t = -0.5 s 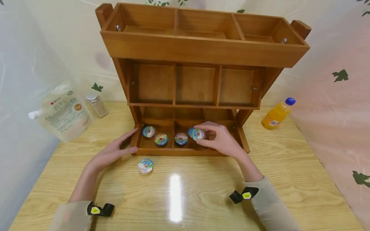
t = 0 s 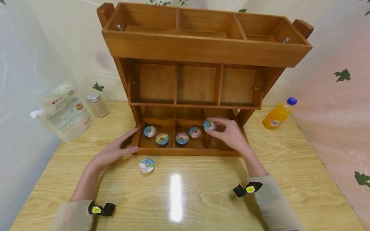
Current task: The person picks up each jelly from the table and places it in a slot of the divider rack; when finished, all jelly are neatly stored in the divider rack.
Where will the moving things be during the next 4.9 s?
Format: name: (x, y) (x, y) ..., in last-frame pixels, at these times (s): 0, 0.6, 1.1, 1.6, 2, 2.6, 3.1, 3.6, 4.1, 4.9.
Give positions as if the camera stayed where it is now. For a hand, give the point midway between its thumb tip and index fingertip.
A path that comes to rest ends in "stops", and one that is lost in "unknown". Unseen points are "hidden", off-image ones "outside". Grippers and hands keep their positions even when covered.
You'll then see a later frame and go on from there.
right hand: (207, 125) (213, 126) (213, 129) (213, 129) (217, 126) (200, 122) (169, 132) (147, 151) (143, 164) (144, 168)

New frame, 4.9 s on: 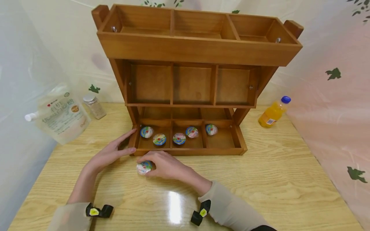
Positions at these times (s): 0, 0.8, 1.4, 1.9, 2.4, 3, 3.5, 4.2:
small jelly cup with colorful lid: (144, 167) (148, 168) (174, 155) (198, 148) (217, 139) (224, 136) stops
right hand: (142, 169) (144, 169) (171, 157) (196, 148) (215, 140) (222, 138) (221, 140) (224, 138)

